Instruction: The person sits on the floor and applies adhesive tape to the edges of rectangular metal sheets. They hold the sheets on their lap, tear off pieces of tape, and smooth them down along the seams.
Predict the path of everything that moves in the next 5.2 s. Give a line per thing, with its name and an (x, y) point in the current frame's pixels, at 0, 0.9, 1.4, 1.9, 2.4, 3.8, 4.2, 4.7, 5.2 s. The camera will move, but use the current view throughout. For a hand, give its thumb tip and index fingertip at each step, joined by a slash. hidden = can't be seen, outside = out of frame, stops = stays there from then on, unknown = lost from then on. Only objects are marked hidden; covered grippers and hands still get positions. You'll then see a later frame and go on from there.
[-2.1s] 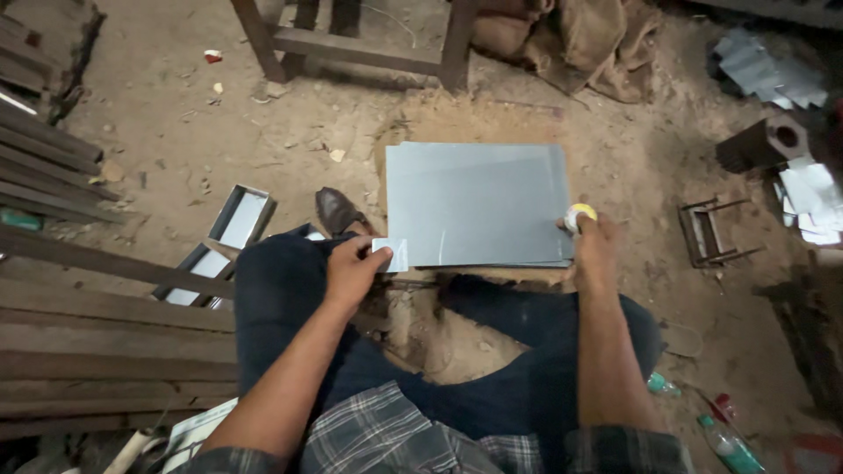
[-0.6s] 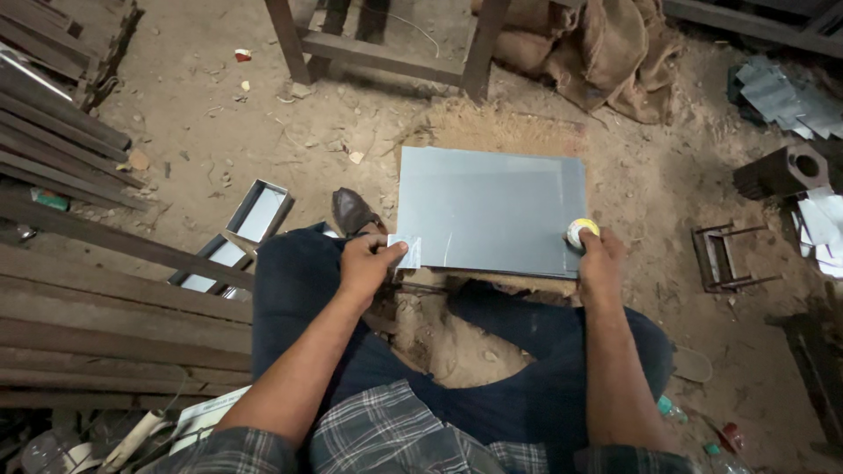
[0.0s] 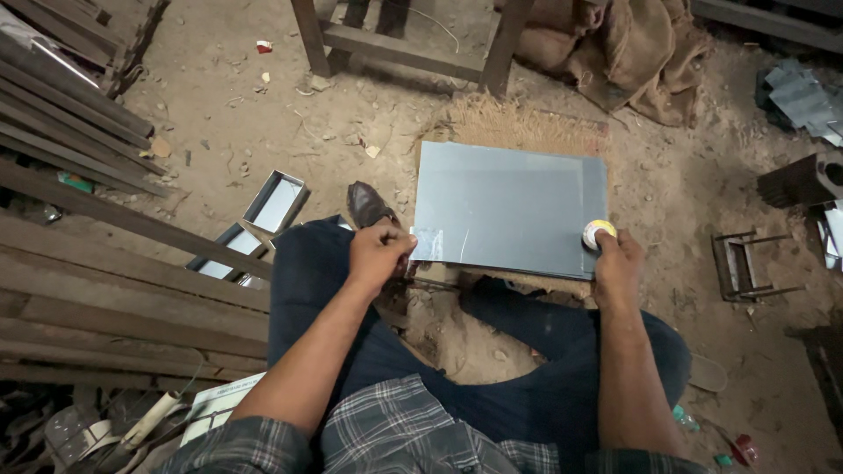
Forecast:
yellow and white tape roll: (599, 236) (597, 235) (595, 234) (594, 236) (594, 236) (594, 226) (515, 242) (458, 231) (452, 240)
left hand: (414, 238)/(410, 241) (416, 238)/(411, 239) (421, 272)/(401, 236) (424, 265)/(414, 242) (424, 265)/(415, 242) (430, 267)/(415, 253) (427, 233)/(412, 229) (433, 243)/(423, 240) (434, 241)/(425, 240)
right hand: (601, 231)/(595, 230) (599, 232)/(593, 231) (595, 233)/(590, 232) (595, 234)/(590, 231) (595, 234)/(590, 235) (599, 223)/(594, 226) (512, 239)/(508, 239) (453, 226)/(460, 237) (447, 238)/(457, 246)

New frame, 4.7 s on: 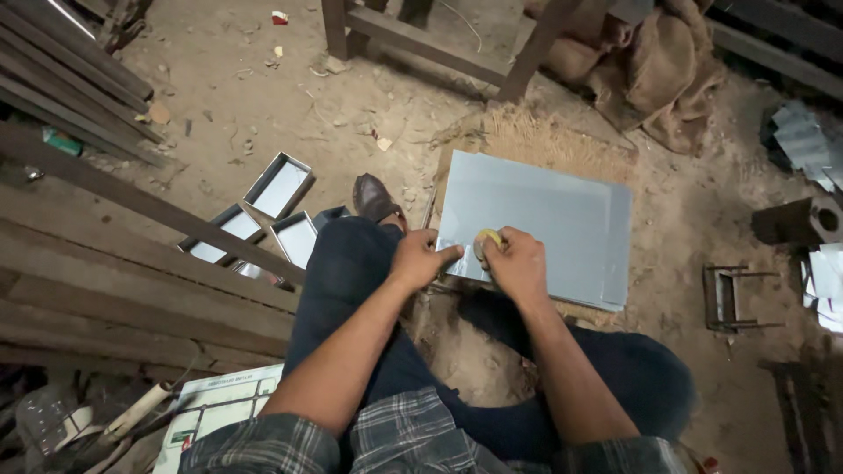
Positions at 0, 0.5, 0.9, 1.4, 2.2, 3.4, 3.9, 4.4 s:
yellow and white tape roll: (489, 244) (481, 252) (486, 238) (503, 307) (518, 305) (501, 247) (488, 251) (493, 245)
left hand: (460, 252)/(448, 246) (461, 250)/(450, 247) (462, 249)/(452, 246) (463, 250)/(452, 248) (449, 276)/(439, 252) (464, 256)/(451, 251) stops
right hand: (485, 239)/(489, 250) (477, 249)/(485, 257) (479, 236)/(485, 241) (496, 304)/(497, 306) (515, 297)/(509, 299) (495, 241)/(498, 250) (483, 251)/(490, 258) (491, 240)/(491, 250)

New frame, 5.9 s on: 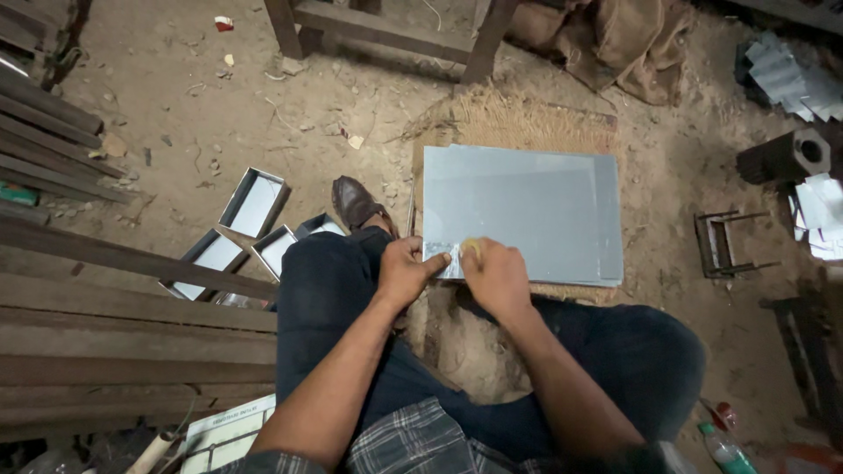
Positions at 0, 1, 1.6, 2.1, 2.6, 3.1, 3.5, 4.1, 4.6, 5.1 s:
yellow and white tape roll: (472, 250) (487, 233) (525, 255) (523, 257) (521, 255) (486, 236) (465, 222) (450, 225) (429, 228) (428, 228)
left hand: (447, 257)/(440, 255) (447, 255)/(439, 252) (446, 274)/(423, 252) (438, 273)/(428, 264) (423, 242)/(414, 241) (447, 251)/(434, 253) (449, 251)/(440, 251) (446, 250)/(440, 248) (446, 250)/(442, 251) (445, 253)/(435, 256)
right hand: (465, 249)/(472, 253) (479, 235)/(489, 238) (521, 254)/(526, 250) (519, 256)/(525, 251) (517, 254)/(523, 251) (482, 240)/(486, 230) (462, 227)/(463, 222) (444, 229)/(442, 227) (430, 233)/(430, 226) (428, 234)/(429, 228)

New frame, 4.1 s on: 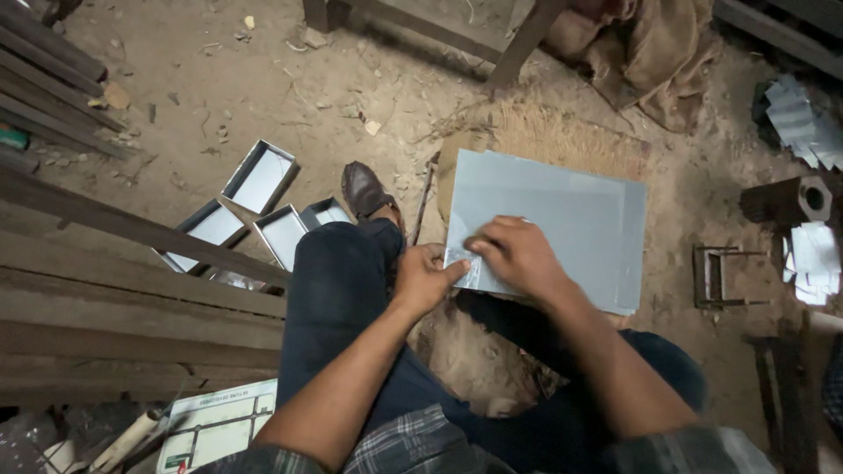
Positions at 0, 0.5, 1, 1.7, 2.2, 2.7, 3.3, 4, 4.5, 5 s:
small square metal piece: (462, 269) (457, 270) (459, 273) (463, 272) (460, 273) (462, 268) (464, 269) (458, 284) (421, 249) (432, 251)
yellow and white tape roll: (478, 242) (454, 241) (453, 240) (461, 244) (447, 242) (463, 239) (505, 259) (518, 330) (602, 309) (567, 319)
rectangular grey metal sheet: (536, 229) (536, 229) (536, 229) (536, 229) (536, 229) (536, 229) (536, 229) (543, 246) (541, 222) (531, 217)
left hand: (466, 265)/(459, 261) (466, 264)/(460, 264) (464, 267)/(451, 268) (468, 267)/(456, 267) (468, 266)/(459, 263) (466, 266)/(453, 265) (467, 265)/(459, 262) (459, 275)/(459, 283) (421, 247)/(425, 247) (427, 248)/(428, 252)
right hand: (472, 245)/(469, 242) (455, 247)/(456, 239) (453, 247)/(454, 241) (461, 252)/(464, 245) (451, 250)/(451, 243) (461, 249)/(460, 242) (492, 258)/(510, 242) (521, 325)/(514, 309) (614, 303)/(616, 279) (557, 320)/(556, 314)

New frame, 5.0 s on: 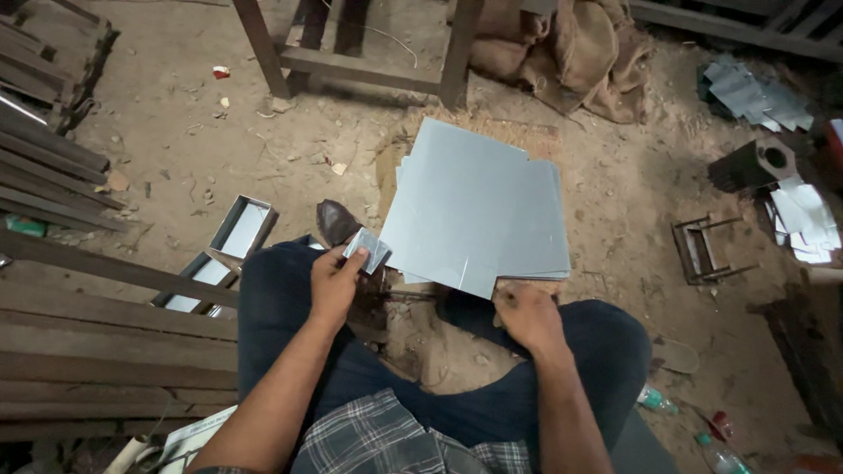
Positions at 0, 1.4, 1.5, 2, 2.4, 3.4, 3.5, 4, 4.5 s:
small square metal piece: (367, 250) (378, 265) (398, 262) (394, 273) (393, 274) (401, 279) stops
yellow and white tape roll: (508, 294) hidden hidden hidden hidden hidden hidden (524, 272) (522, 274)
rectangular grey metal sheet: (460, 207) (448, 221) (468, 217) (455, 216) (455, 218) (447, 214) stops
left hand: (363, 249)/(368, 253) (377, 267)/(381, 273) (387, 265)/(388, 272) (392, 270)/(390, 271) (390, 269)/(384, 275) (395, 275)/(383, 271) (395, 275)/(382, 270) (400, 294)/(384, 273) (398, 291)/(383, 276)
right hand: (499, 295)/(500, 291) (514, 285)/(516, 285) (520, 289)/(523, 283) (509, 292)/(513, 284) (488, 314)/(506, 304) (513, 283)/(519, 281) (515, 285)/(518, 282) (539, 270)/(539, 262) (535, 268)/(533, 261)

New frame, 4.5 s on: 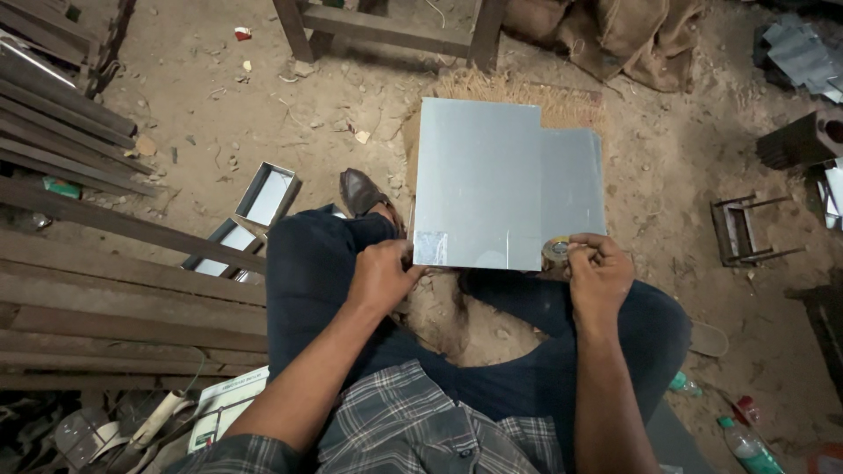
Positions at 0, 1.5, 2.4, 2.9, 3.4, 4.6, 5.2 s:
yellow and white tape roll: (558, 252) (482, 256) (459, 244) (458, 260) (458, 242) (459, 266) (460, 238)
left hand: (426, 265)/(411, 249) (439, 245)/(416, 256) (439, 251)/(422, 260) (440, 252)/(425, 259) (439, 250)/(426, 256) (442, 253)/(426, 260) (442, 251)/(434, 254)
right hand: (574, 245)/(572, 238) (488, 264)/(492, 242) (454, 257)/(466, 224) (455, 269)/(464, 238) (456, 252)/(467, 224) (456, 272)/(465, 245) (459, 247)/(466, 220)

